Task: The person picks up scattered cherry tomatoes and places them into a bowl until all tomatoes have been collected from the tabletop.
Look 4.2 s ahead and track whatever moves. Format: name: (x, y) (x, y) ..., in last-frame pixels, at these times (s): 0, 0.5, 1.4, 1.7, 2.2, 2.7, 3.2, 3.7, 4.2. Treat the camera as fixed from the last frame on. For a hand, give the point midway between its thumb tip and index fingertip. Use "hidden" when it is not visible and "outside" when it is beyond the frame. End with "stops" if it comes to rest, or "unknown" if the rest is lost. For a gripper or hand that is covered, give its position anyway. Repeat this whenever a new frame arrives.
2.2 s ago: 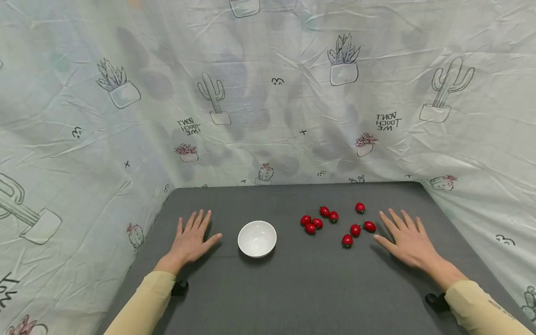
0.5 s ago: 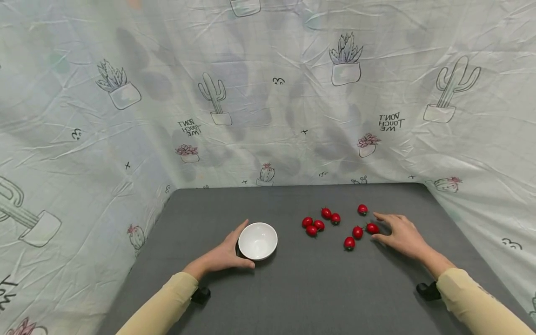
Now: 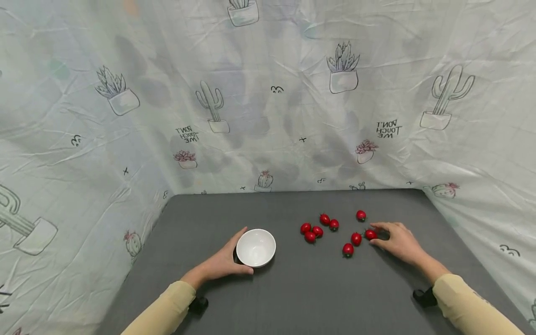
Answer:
red cherry tomato: (371, 234) (371, 234) (370, 225) (352, 220) (317, 221) (288, 222) (267, 235) (263, 239) (260, 243)
right hand: (370, 234) (369, 236) (368, 229) (349, 224) (313, 223) (284, 225) (264, 238) (259, 242) (256, 246)

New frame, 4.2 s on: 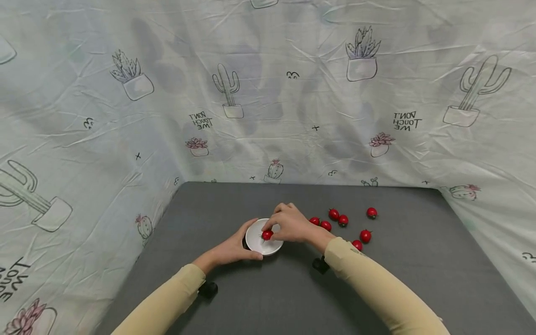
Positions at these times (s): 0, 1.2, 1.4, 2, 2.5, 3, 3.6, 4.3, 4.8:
right hand: (264, 237) (283, 231) (297, 228) (339, 216) (369, 209) stops

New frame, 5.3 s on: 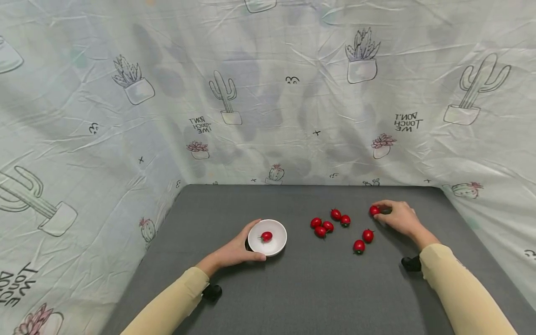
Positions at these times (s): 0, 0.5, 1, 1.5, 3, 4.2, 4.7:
red cherry tomato: (374, 210) (371, 206) (357, 204) (337, 207) (289, 226) (274, 242) (267, 250)
right hand: (374, 211) (370, 208) (357, 206) (336, 209) (287, 230) (272, 244) (274, 239)

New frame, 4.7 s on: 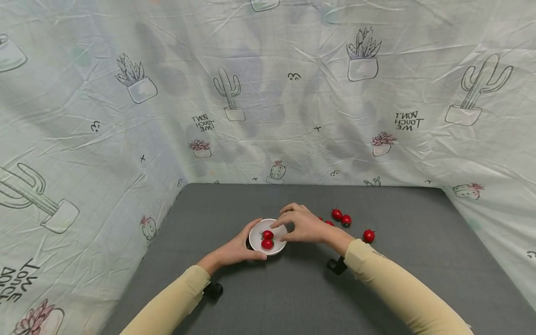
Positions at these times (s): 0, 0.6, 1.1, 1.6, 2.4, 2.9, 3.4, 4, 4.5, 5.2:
red cherry tomato: (368, 236) (368, 236) (368, 236) (368, 236) (368, 236) (368, 236) (369, 236) (369, 231) (368, 230) (358, 222)
right hand: (274, 235) (298, 220) (323, 216) (348, 219) (367, 236) (368, 236) (367, 237) (367, 233) (366, 232) (355, 224)

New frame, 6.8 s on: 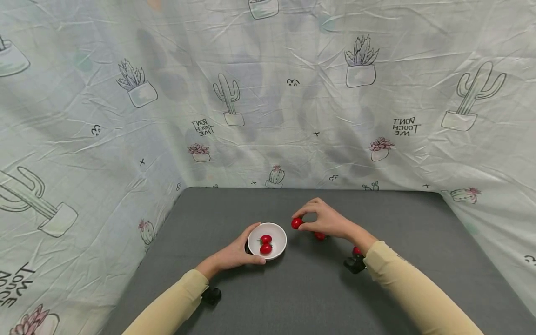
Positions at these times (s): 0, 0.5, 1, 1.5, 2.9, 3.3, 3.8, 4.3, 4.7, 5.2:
red cherry tomato: (297, 222) (282, 227) (276, 232) (275, 242) stops
right hand: (293, 225) (280, 230) (272, 235) (274, 234) (329, 218) (345, 221) (358, 229) (362, 237) (359, 247) (357, 250)

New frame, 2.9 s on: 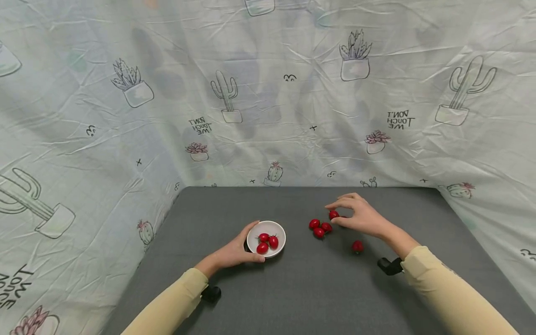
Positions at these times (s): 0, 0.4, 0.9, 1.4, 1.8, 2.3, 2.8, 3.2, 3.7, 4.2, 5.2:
red cherry tomato: (358, 247) (358, 247) (358, 247) (358, 247) (358, 247) (358, 247) (358, 247) (356, 244) (356, 243) (356, 242) (343, 228)
right hand: (328, 216) (343, 219) (356, 226) (361, 234) (358, 244) (356, 247) (354, 246) (354, 246) (354, 246) (354, 246) (340, 232)

